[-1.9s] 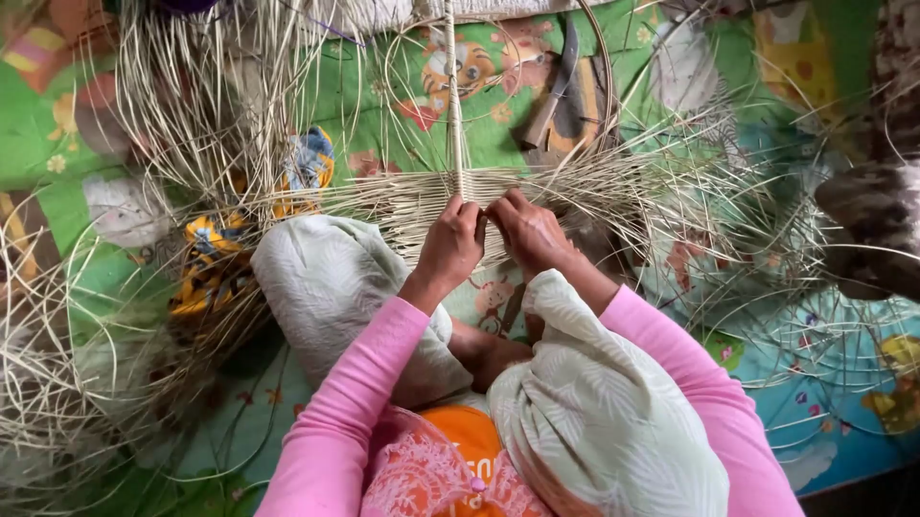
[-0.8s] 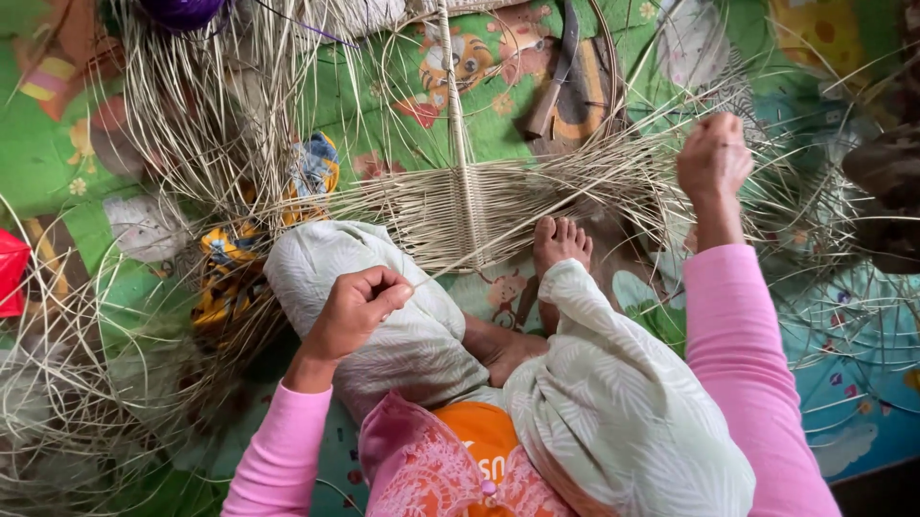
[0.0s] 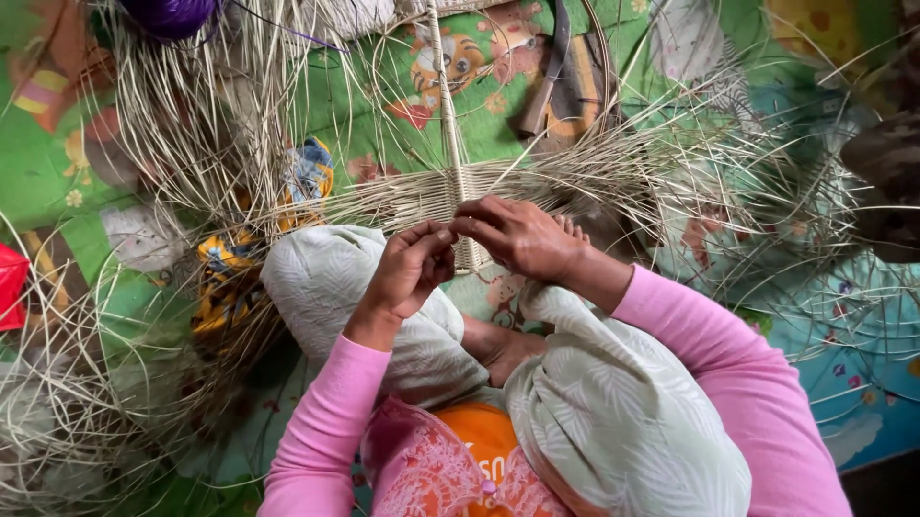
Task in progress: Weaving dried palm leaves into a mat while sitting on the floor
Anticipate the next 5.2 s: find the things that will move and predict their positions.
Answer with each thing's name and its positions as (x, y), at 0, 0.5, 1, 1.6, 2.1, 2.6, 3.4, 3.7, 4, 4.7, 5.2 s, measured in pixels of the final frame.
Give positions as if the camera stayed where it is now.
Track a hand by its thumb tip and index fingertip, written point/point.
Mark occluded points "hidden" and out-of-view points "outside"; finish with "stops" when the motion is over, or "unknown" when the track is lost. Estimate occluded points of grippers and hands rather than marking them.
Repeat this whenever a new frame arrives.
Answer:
thin pale palm leaf strip: (457, 224) (480, 188) (519, 189) (510, 182) (426, 245) (390, 198) (509, 182) (501, 184) (458, 199) (468, 194) (462, 169)
left hand: (444, 236)/(451, 236) (441, 238)/(442, 238) (372, 289)/(376, 290) (357, 277)/(355, 282) (403, 251)/(407, 251) (210, 250)/(213, 249) (473, 204)/(480, 206) (437, 208)/(441, 213) (446, 207)/(444, 211) (463, 199)/(462, 203) (458, 184)/(461, 178)
right hand: (474, 227)/(451, 224) (518, 144)/(513, 145) (669, 69)/(665, 77) (658, 71)/(666, 88) (452, 244)/(444, 242) (561, 159)/(557, 159) (552, 176)/(547, 173) (569, 165)/(567, 165) (557, 156)/(571, 110) (474, 199)/(478, 203) (472, 166)/(464, 159)

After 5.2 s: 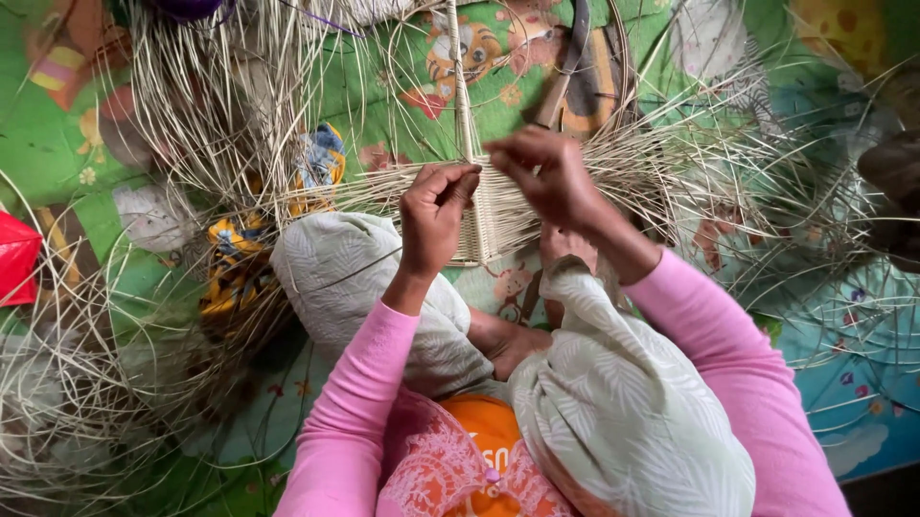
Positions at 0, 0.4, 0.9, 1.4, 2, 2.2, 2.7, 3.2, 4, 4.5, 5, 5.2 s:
thin pale palm leaf strip: (482, 161) (484, 177) (491, 189) (497, 193) (518, 176) (510, 171) (523, 176) (597, 166) (563, 155) (559, 181) (599, 146) (508, 153)
left hand: (477, 176)/(480, 170) (490, 182)/(483, 185) (491, 190)/(484, 192) (498, 199)/(491, 201) (510, 183)/(520, 183) (502, 176)/(509, 178) (465, 177)/(465, 181) (374, 163)/(379, 161) (433, 142)/(433, 154) (228, 153)/(237, 164) (332, 132)/(345, 157) (478, 144)/(478, 157)
right hand: (491, 158)/(484, 151) (487, 182)/(484, 178) (497, 186)/(497, 194) (500, 187)/(498, 196) (525, 169)/(522, 178) (514, 171)/(512, 172) (620, 143)/(619, 149) outside (750, 171)/(752, 163) unknown

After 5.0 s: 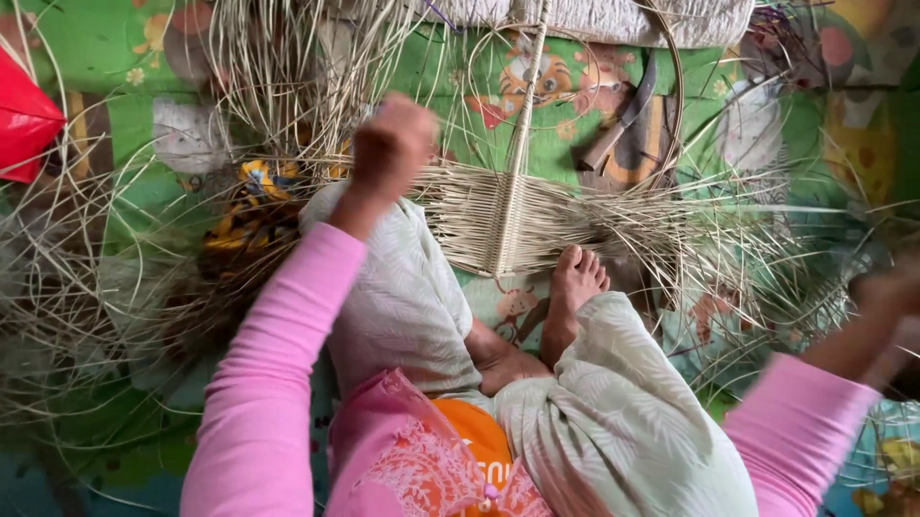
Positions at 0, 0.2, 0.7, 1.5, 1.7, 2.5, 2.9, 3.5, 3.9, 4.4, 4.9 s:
thin pale palm leaf strip: (647, 198) (570, 181) (528, 166) (519, 161) (525, 158) (531, 161) (522, 150) (524, 163) (525, 164) (521, 162) (516, 160)
left hand: (411, 113)/(416, 140) (548, 164)/(544, 176) (503, 156)/(500, 147) (512, 153)/(505, 140) (516, 154)/(506, 151) (526, 161)/(516, 147) (514, 156)/(504, 155) (510, 160)/(515, 157) (510, 163)/(516, 161) (510, 164)/(513, 159) (495, 154)/(493, 159)
right hand: (865, 266)/(893, 230) (590, 181)/(569, 188) (555, 182)/(555, 175) (535, 164)/(531, 165) (533, 165)/(531, 166) (538, 165)/(537, 169) (530, 159)/(525, 148) (535, 167)/(539, 176) (538, 164)/(538, 173) (530, 160)/(537, 169) (533, 158)/(542, 158)

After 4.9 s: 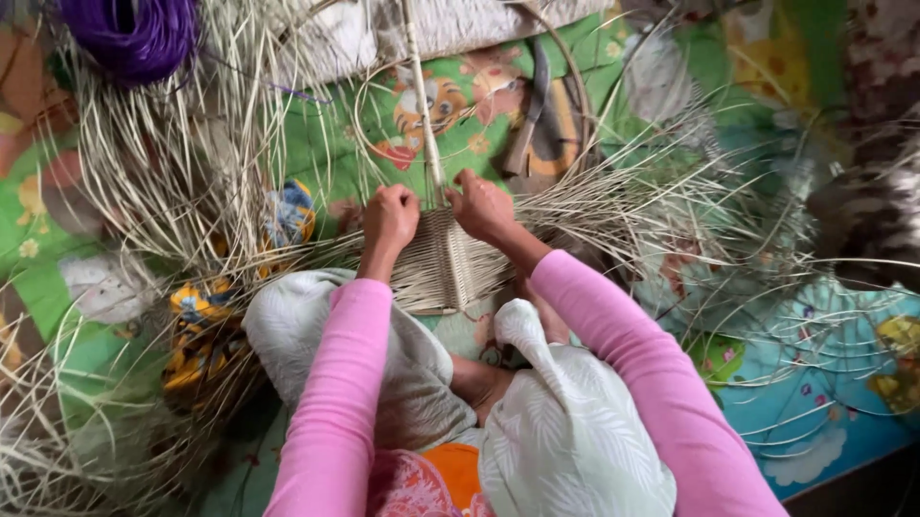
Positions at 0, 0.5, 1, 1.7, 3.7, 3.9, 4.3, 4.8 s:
thin pale palm leaf strip: (434, 198) (390, 200) (287, 261) (444, 200) (386, 214) (391, 218) (427, 200) (451, 186)
left hand: (413, 200)/(414, 203) (316, 208)/(310, 216) outside (420, 202)/(421, 205) unknown
right hand: (447, 193)/(459, 187) (456, 199)/(462, 202) (454, 202)/(460, 208) (462, 197)/(469, 202) (469, 194)/(471, 198) (483, 188)/(488, 200) (491, 177)/(492, 183) (494, 179)/(497, 182)

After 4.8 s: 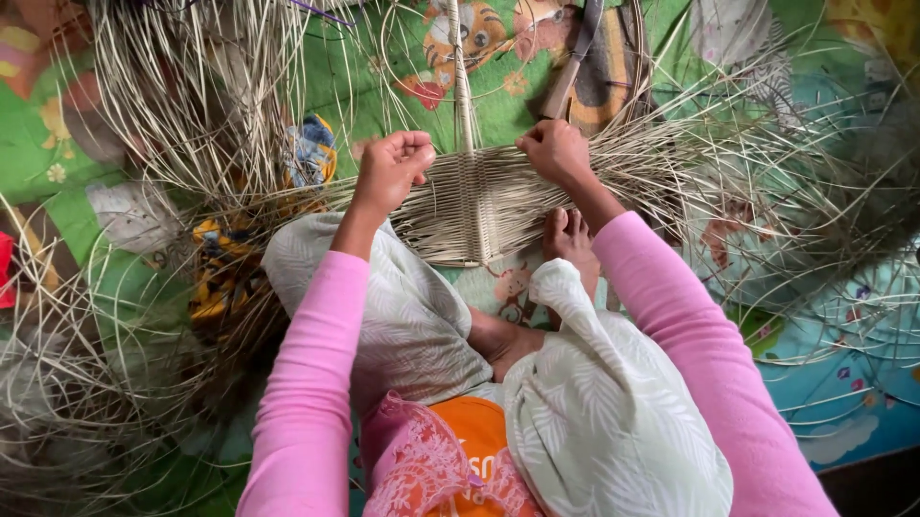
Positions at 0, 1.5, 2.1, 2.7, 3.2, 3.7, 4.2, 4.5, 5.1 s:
thin pale palm leaf strip: hidden (398, 106) (420, 132) (377, 122) (357, 120) hidden hidden hidden (474, 103)
left hand: (433, 152)/(429, 139) (389, 115)/(390, 96) (417, 135)/(421, 130) (389, 127)/(385, 125) (361, 127)/(363, 134) (377, 147)/(342, 115) (375, 125)/(390, 121) (369, 136)/(327, 109) (479, 110)/(478, 104)
right hand: (520, 143)/(524, 147) (515, 154)/(523, 119) (520, 247)/(530, 235) (524, 244)/(532, 236) (528, 242)/(536, 237) (525, 243)/(530, 236) (521, 245)/(529, 238) stops

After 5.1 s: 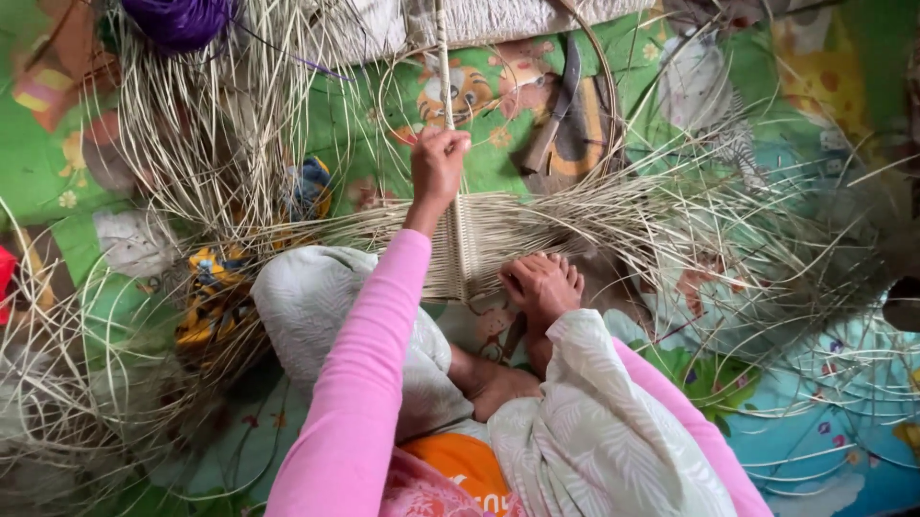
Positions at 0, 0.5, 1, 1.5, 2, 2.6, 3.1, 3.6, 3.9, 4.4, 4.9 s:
thin pale palm leaf strip: (463, 136) (452, 171) (483, 217) (459, 210) (470, 217) (608, 243) (493, 236) (487, 201) (534, 169) (501, 245) (493, 233)
left hand: (468, 143)/(467, 138) (454, 171)/(455, 161) (472, 213)/(477, 209) (432, 187)/(443, 179) (481, 238)/(482, 240) (354, 209)/(357, 207) (482, 235)/(485, 237) (445, 177)/(445, 184) (527, 131)/(532, 105) (499, 245)/(486, 255) (409, 280)/(401, 311)
right hand: (502, 277)/(510, 272) (503, 278)/(509, 269) (498, 214)/(497, 223) (476, 234)/(474, 236) (482, 215)/(473, 225) (747, 280)/(751, 257) (503, 246)/(499, 237) (526, 234)/(527, 233) (532, 242)/(530, 233) (509, 250)/(513, 246) (559, 202)/(561, 200)

